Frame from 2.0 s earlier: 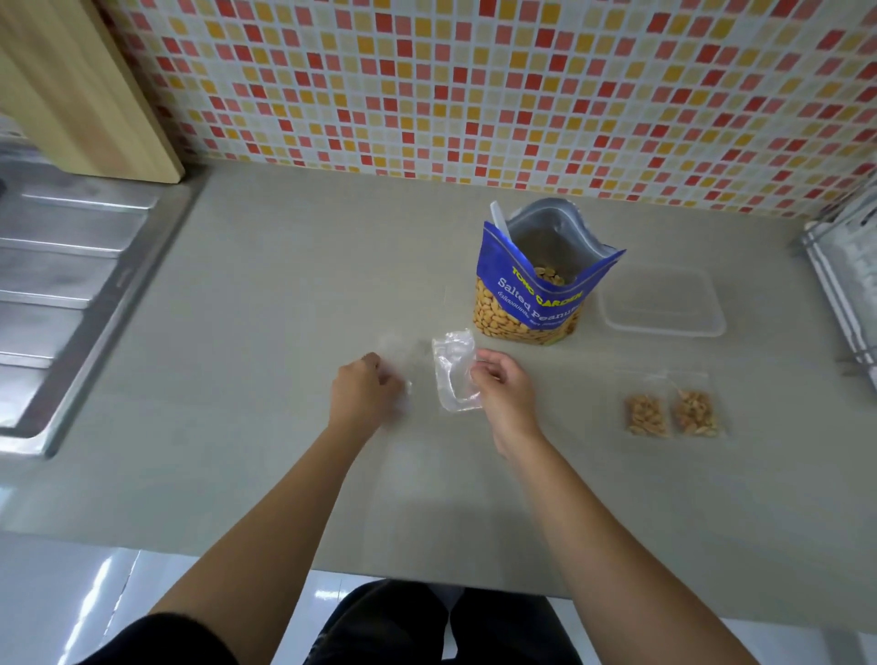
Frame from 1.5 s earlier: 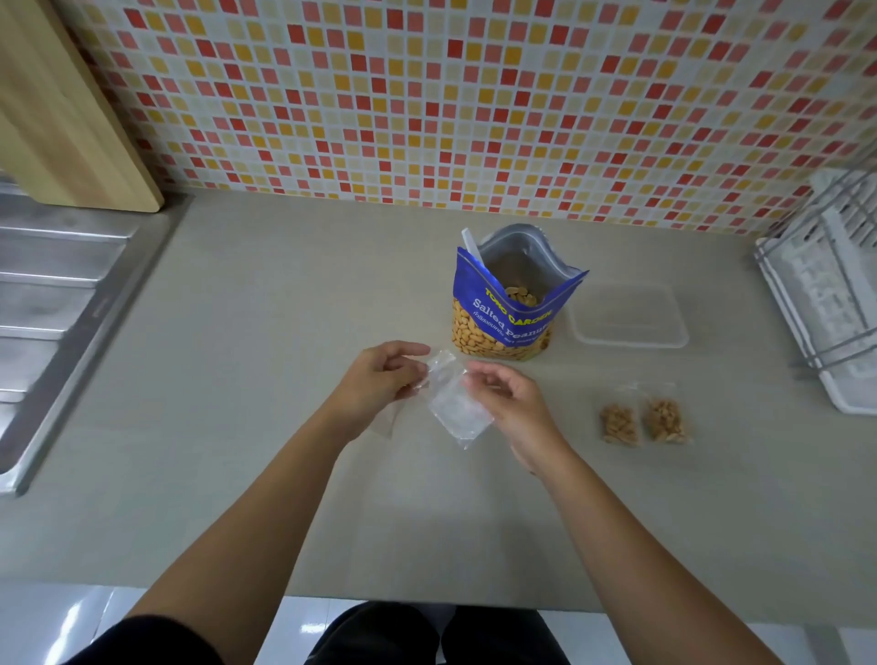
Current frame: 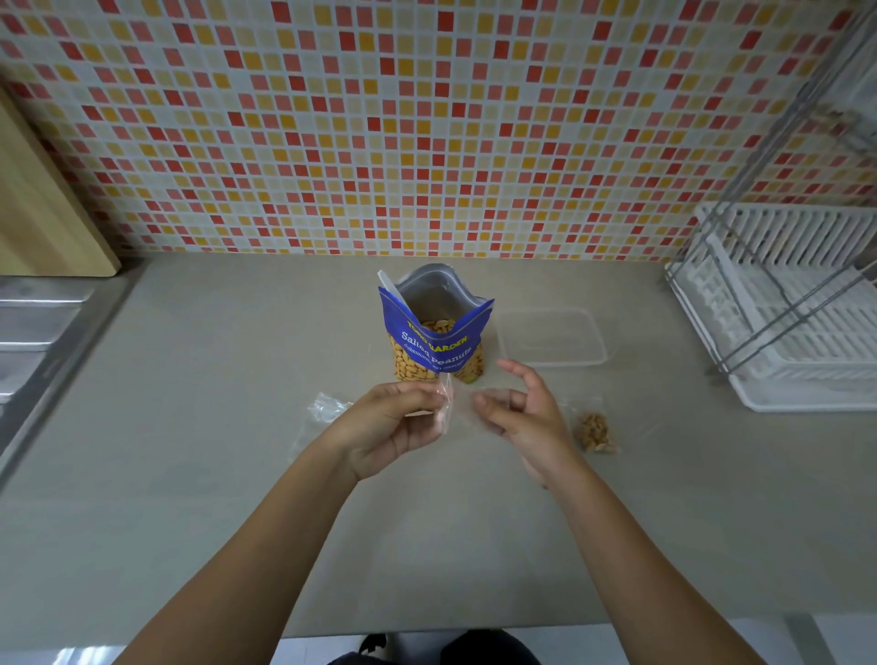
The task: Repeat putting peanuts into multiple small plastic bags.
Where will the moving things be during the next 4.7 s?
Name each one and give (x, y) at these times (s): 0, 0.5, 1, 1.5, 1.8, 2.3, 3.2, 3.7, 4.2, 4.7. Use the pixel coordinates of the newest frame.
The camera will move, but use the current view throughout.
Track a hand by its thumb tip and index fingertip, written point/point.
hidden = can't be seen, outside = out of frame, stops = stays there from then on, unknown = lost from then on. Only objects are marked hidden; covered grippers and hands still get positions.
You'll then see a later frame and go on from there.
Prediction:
white plastic spoon: (392, 289) (392, 289) (392, 289) (392, 289) (392, 289) (407, 305) (425, 310) (428, 305) (414, 294) (383, 255)
small clear zip bag: (459, 404) (450, 384) (465, 373) (459, 345) (466, 339) (486, 329) (481, 314) (495, 317) (509, 302) (478, 297)
left hand: (443, 398)/(449, 395) (405, 376)/(417, 382) (417, 367)/(432, 361) (426, 333)/(444, 333) (434, 320)/(445, 321) (409, 271)/(400, 274) (414, 280)/(415, 294) (408, 277)/(418, 286) (382, 259)/(388, 267) (347, 222)/(344, 226)
right hand: (474, 400)/(492, 363) (484, 380)/(493, 354) (498, 350)/(491, 352) (422, 381)/(447, 297) (433, 357)/(444, 309) (450, 336)/(468, 300) (453, 327)/(465, 294) (466, 329)/(479, 295) (475, 306)/(497, 270) (445, 305)/(471, 266)

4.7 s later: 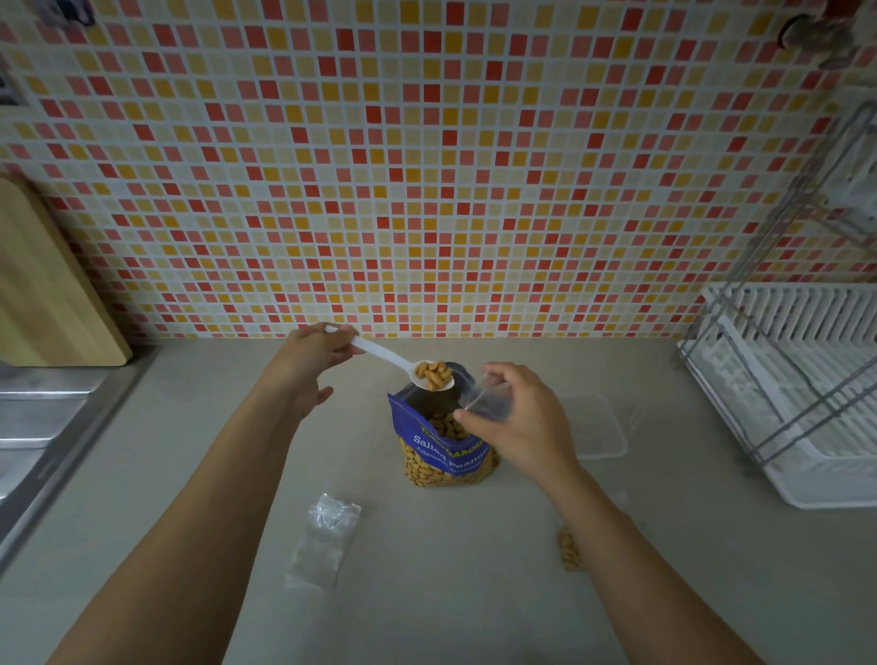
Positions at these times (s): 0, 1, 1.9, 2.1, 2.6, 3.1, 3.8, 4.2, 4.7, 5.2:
white plastic spoon: (391, 357) (410, 350) (441, 401) (438, 396) (399, 379) (405, 347) (414, 356) (413, 400) stops
small clear zip bag: (489, 400) (504, 412) (527, 417) (540, 410) (510, 400) (484, 401) (513, 391) (522, 422) (517, 421) (564, 480)
left hand: (355, 326)/(353, 328) (381, 300)/(388, 308) (418, 373)/(425, 383) (413, 366)/(418, 375) (369, 353)/(375, 359) (377, 308)/(383, 317) (382, 325)/(392, 332) (415, 389)/(387, 359) (498, 434)/(505, 419) (544, 492)/(552, 495)
right hand: (455, 411)/(481, 367) (468, 396)/(494, 370) (496, 416)/(512, 388) (499, 406)/(522, 377) (471, 403)/(496, 361) (447, 408)/(472, 365) (464, 392)/(497, 363) (473, 401)/(510, 367) (513, 371)/(521, 369) (561, 433)/(559, 426)

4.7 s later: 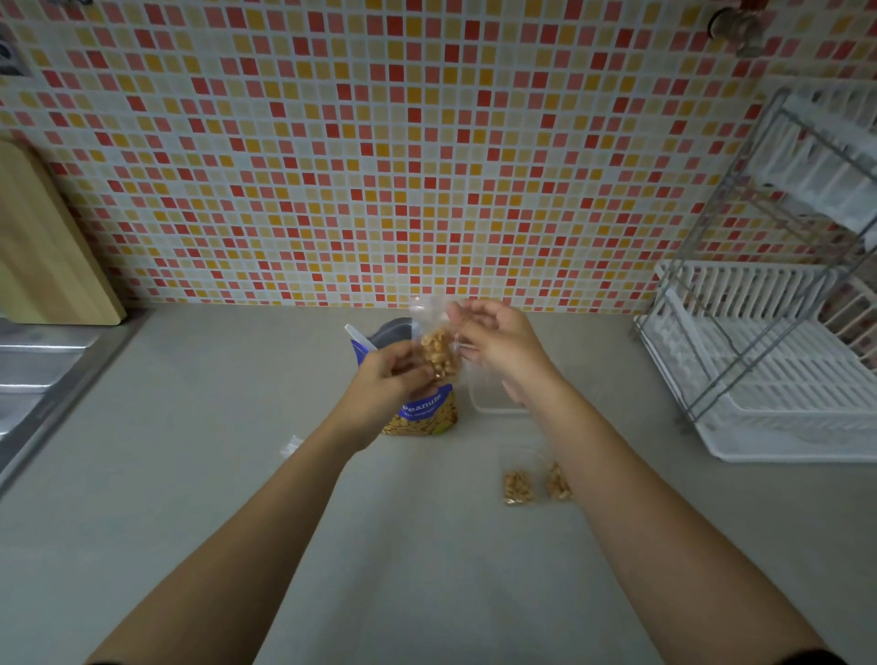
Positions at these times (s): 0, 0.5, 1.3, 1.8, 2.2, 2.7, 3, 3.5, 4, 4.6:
small clear zip bag: (437, 344) (488, 409) (468, 473) stops
small clear zip bag: hidden hidden hidden (299, 461) (289, 460) (322, 477) (357, 459) (375, 464) (373, 456) (396, 440)
left hand: (436, 369)/(443, 358) (481, 427)/(487, 430) (418, 464)/(412, 455) (288, 476)/(268, 476) (276, 469)/(277, 474) (297, 442)/(307, 442) (326, 451)/(336, 435) (350, 461)/(352, 441) (345, 446)/(356, 437) (371, 431)/(377, 402)
right hand: (445, 311)/(455, 313) (499, 377)/(499, 374) (468, 450)/(462, 438) (369, 523)/(393, 496) (362, 508)/(386, 474) (342, 473)/(343, 468) (376, 456)/(382, 446) (400, 462)/(411, 437) (390, 461)/(415, 415) (371, 461)/(394, 409)

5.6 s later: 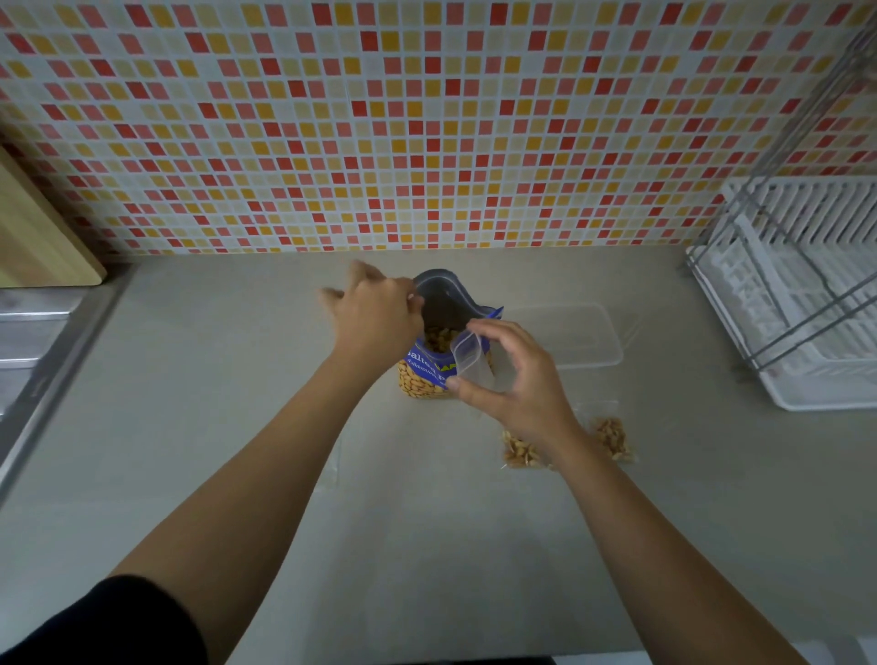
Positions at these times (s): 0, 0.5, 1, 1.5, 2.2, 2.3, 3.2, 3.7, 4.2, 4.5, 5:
white plastic spoon: (416, 314) (426, 319) (414, 304) (376, 267) (390, 244) (421, 300) (420, 303) (375, 270) (403, 222) (359, 151) (406, 311)
small clear zip bag: (474, 361) (479, 364) (504, 337) (473, 321) (483, 312) (489, 319) (516, 326) (484, 324) (468, 311) (467, 306) (500, 321)
left hand: (409, 286)/(403, 290) (402, 279)/(405, 290) (362, 268)/(375, 281) (321, 232)/(332, 237) (353, 188)/(363, 206) (400, 246)/(398, 255) (374, 265)/(385, 278) (327, 235)/(341, 249) (368, 140)/(384, 165) (302, 35)/(322, 60) (408, 265)/(394, 253)
right hand: (446, 381)/(464, 327) (452, 387)/(470, 328) (472, 350)/(497, 300) (441, 333)/(472, 284) (450, 307)/(481, 274) (457, 313)/(487, 283) (486, 325)/(512, 291) (450, 330)/(484, 281) (429, 309)/(460, 266) (434, 299)/(470, 259) (483, 286)/(512, 273)

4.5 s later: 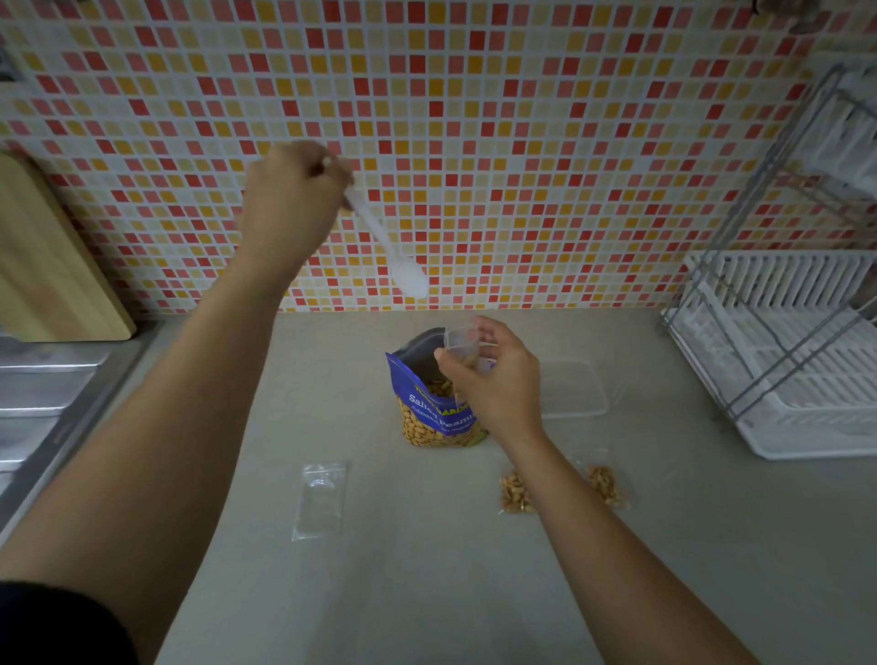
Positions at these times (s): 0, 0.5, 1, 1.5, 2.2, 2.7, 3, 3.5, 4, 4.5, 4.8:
white plastic spoon: (380, 233) (410, 362) stops
small clear zip bag: (465, 355) (492, 366) (488, 392) (488, 476) (478, 491) stops
small clear zip bag: (321, 499) (321, 499) (321, 499) (321, 499) (327, 500) (330, 501) (336, 479) (348, 458) (384, 452) (434, 439) (444, 437)
left hand: (344, 156)/(356, 170) (415, 322)/(403, 312) (474, 419)/(485, 409) (483, 484)/(470, 492) (347, 468)/(351, 471) (328, 475)/(329, 474) (331, 470)/(322, 471) (329, 451)/(333, 426) (369, 448)/(382, 438) (392, 431)/(401, 434) (394, 425)/(405, 428)
right hand: (437, 349)/(467, 317) (478, 338)/(502, 328) (496, 355)/(504, 358) (501, 451)/(505, 453) (443, 480)/(444, 474) (348, 513)/(369, 489) (353, 488)/(364, 481) (371, 460)/(380, 439) (432, 445)/(429, 424) (471, 437)/(472, 419) (476, 424)/(478, 436)

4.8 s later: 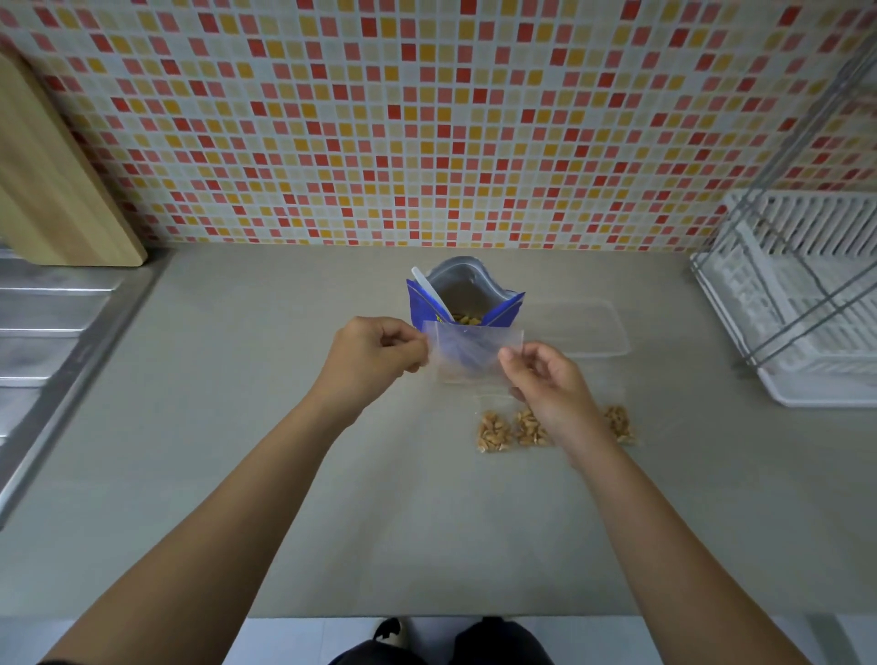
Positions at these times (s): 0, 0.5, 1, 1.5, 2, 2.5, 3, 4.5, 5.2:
white plastic spoon: (430, 292) (430, 292) (430, 292) (446, 304) (438, 291) (461, 304) (438, 283) (459, 291) (462, 298)
small clear zip bag: (474, 352) (472, 347) (488, 346) (519, 304) (518, 298) (514, 295) (533, 282) (522, 281) (530, 296)
left hand: (417, 349)/(428, 352) (425, 341)/(433, 350) (454, 332)/(461, 342) (440, 257)/(431, 254) (443, 241)/(436, 250) (441, 263)/(449, 279) (407, 241)/(420, 257) (457, 258)/(454, 263) (441, 263)/(452, 275)
right hand: (500, 351)/(502, 362) (473, 363)/(497, 297) (455, 367)/(469, 317) (488, 311)/(506, 280) (491, 310)/(502, 285) (492, 312)/(500, 286) (502, 300)/(523, 265) (492, 293)/(518, 264) (501, 316)/(523, 284)

